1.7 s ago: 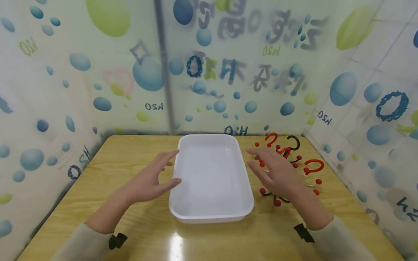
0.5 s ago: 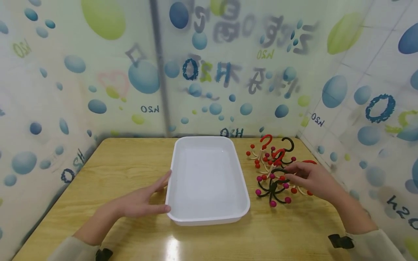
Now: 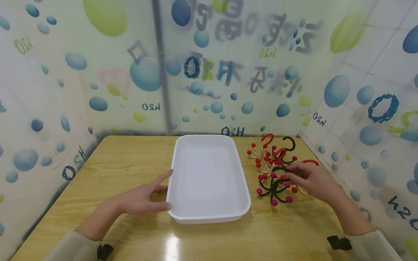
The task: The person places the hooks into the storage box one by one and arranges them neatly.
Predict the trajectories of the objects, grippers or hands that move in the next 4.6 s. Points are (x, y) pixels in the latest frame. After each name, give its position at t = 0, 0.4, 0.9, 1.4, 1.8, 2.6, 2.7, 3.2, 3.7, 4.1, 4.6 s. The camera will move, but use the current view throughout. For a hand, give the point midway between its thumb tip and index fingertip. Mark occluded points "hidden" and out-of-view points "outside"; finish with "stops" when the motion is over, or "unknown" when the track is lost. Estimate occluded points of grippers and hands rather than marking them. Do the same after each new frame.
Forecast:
black hook with pink balls: (274, 186) (275, 183) (269, 173) (249, 157) (226, 151) (203, 147) (201, 147) (196, 150) stops
right hand: (282, 175) (284, 171) (280, 160) (257, 140) (233, 134) (205, 132) (204, 133) (197, 136) (195, 136) (198, 134) (218, 133)

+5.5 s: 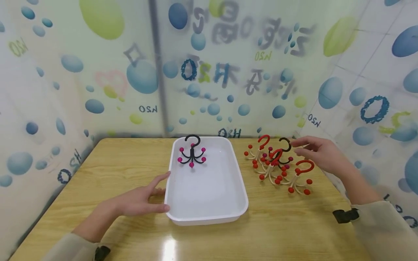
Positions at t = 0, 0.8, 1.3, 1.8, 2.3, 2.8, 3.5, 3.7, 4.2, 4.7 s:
beige hook with red top and balls: (296, 178) (296, 178) (296, 178) (301, 174) (297, 172) (276, 172) (241, 159) (232, 155) (219, 149) (216, 150)
right hand: (289, 148) (305, 163) (306, 165) (309, 161) (308, 158) (287, 156) (250, 143) (240, 139) (223, 134) (219, 137)

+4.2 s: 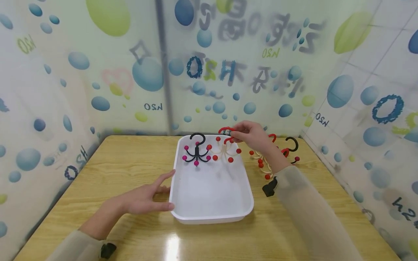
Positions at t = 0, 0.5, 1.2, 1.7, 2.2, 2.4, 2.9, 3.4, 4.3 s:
right hand: (228, 133) (224, 135) (223, 138) (224, 138) (230, 136) (236, 135) (255, 138) (269, 153) (290, 151)

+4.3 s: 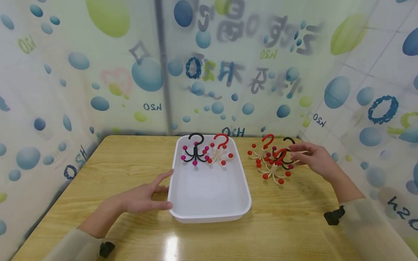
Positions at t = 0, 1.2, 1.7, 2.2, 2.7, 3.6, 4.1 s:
beige hook with red top and balls: (274, 167) (273, 167) (274, 167) (273, 166) (266, 164) (236, 164) (214, 164)
right hand: (287, 151) (280, 153) (281, 154) (281, 152) (274, 149) (242, 147) (218, 148)

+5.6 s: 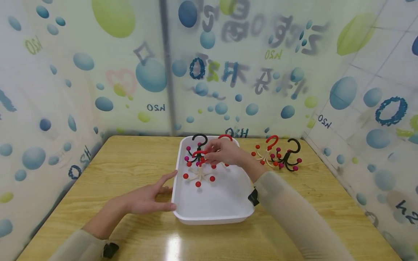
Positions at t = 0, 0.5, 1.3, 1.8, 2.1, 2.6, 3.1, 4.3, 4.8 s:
right hand: (201, 156) (200, 156) (208, 153) (230, 158) (245, 159) (269, 165) (296, 154) (299, 144) (302, 145)

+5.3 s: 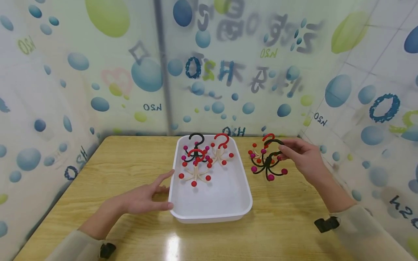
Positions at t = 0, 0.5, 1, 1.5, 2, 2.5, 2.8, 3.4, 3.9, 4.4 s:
black hook with pink balls: (268, 161) (239, 159) (223, 162) (221, 166) (217, 167) stops
right hand: (276, 145) (247, 144) (228, 147) (226, 153) (224, 156) (223, 155) (224, 155) (238, 154) (256, 156) (273, 148)

